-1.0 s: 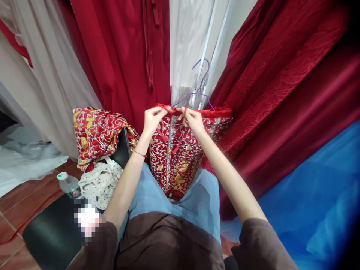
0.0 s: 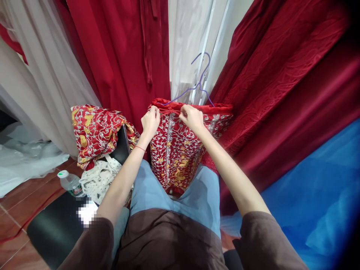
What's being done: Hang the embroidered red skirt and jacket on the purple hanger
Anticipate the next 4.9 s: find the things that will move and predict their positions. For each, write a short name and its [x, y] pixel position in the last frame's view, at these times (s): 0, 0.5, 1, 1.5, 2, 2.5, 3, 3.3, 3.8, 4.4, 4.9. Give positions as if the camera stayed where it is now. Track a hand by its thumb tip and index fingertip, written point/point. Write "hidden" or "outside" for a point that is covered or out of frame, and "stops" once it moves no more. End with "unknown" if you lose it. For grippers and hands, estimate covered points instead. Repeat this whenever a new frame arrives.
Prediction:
left hand: [158, 109]/[158, 111] [157, 107]/[156, 110] [149, 113]/[150, 114] [169, 112]/[168, 110] [169, 114]/[169, 107] [169, 113]/[171, 111] [169, 115]/[172, 109] [162, 110]/[161, 104] [155, 107]/[153, 102] [157, 96]/[153, 97] [154, 104]/[154, 97]
right hand: [182, 112]/[180, 112] [180, 103]/[180, 103] [204, 107]/[204, 103] [172, 114]/[172, 110] [177, 111]/[175, 112] [176, 115]/[173, 114] [189, 115]/[190, 111] [218, 117]/[216, 112] [218, 116]/[217, 116] [232, 105]/[231, 110] [225, 114]/[223, 107]

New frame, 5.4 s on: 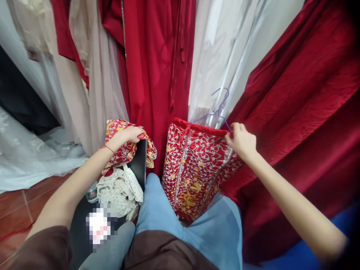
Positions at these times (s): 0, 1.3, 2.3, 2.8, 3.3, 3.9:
embroidered red skirt: [196, 168] [204, 157] stops
red and gold embroidered jacket: [125, 146] [205, 187] [187, 200] [206, 203] [206, 190] [188, 103]
left hand: [138, 138]/[145, 135] [182, 181]/[178, 178] [180, 169]/[165, 151] [176, 200]/[188, 171] [197, 207]/[195, 171] [174, 93]/[169, 100]
right hand: [227, 132]/[230, 125] [217, 189]/[216, 183] [197, 183]/[200, 192] [248, 189]/[245, 195] unknown

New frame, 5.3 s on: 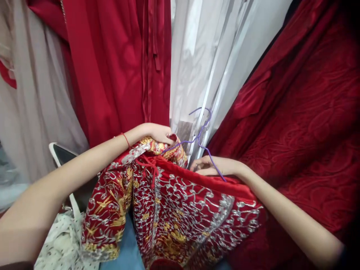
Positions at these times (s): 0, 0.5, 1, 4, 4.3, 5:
red and gold embroidered jacket: [121, 195] [122, 187] [135, 169] [146, 185] [148, 191] [164, 179]
purple hanger: [198, 137] [198, 137] [198, 137] [202, 138] [207, 141] [208, 135]
left hand: [173, 142]/[164, 142] [173, 148]/[171, 148] [158, 131]/[154, 124] [183, 154]/[193, 144] [193, 159]/[207, 137] [212, 160]/[213, 152]
right hand: [197, 174]/[193, 174] [189, 164]/[190, 170] [189, 160]/[193, 166] unknown

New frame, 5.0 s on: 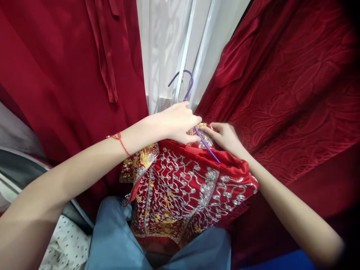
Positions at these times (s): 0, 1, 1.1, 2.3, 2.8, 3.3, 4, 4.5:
red and gold embroidered jacket: [143, 164] [141, 166] [141, 167] [218, 177] [210, 199] [189, 192] [201, 184] [173, 178]
purple hanger: [187, 107] [184, 109] [184, 108] [179, 110] [179, 110] [180, 98] [179, 96] [176, 96]
left hand: [193, 136]/[194, 127] [193, 125]/[195, 124] [192, 125]/[195, 124] [233, 154]/[224, 149] [205, 141]/[215, 135] [186, 129]/[184, 123] [191, 124]/[182, 117] [185, 116]/[180, 113]
right hand: [200, 126]/[212, 137] [199, 141]/[206, 139] [203, 145]/[209, 144] [266, 208]/[262, 213] [202, 244]/[199, 240] [173, 220]/[173, 211] [194, 201]/[190, 202] [154, 205]/[155, 204]

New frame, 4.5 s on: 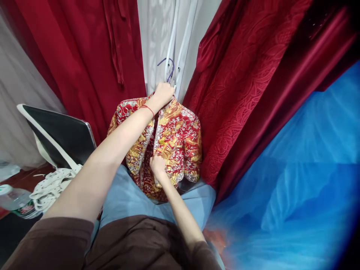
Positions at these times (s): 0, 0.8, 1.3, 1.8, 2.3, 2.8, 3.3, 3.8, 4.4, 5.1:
red and gold embroidered jacket: [166, 141] [165, 143] [161, 141] [162, 139] [163, 126] [165, 128] [162, 130] [160, 133] stops
purple hanger: [169, 81] [170, 89] stops
left hand: [175, 96]/[172, 94] [150, 110]/[152, 112] [162, 99]/[164, 99] unknown
right hand: [152, 159]/[154, 161] [160, 131]/[164, 133] [165, 120]/[164, 122] [160, 167]/[157, 174] [164, 168]/[163, 172] [170, 172]/[170, 171] [162, 175]/[163, 176] [160, 180]/[162, 182] [156, 181]/[158, 182] [155, 182]/[157, 181]

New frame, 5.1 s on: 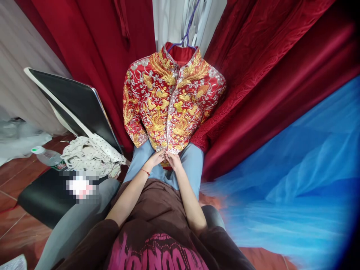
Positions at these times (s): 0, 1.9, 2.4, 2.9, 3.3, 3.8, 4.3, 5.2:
right hand: [165, 151]/[167, 151] [169, 150]/[167, 160] [170, 150]/[169, 156] [170, 152]/[170, 155] [170, 143]/[170, 147] [171, 127]/[171, 133] [170, 123]/[170, 126] [173, 100]/[173, 105]

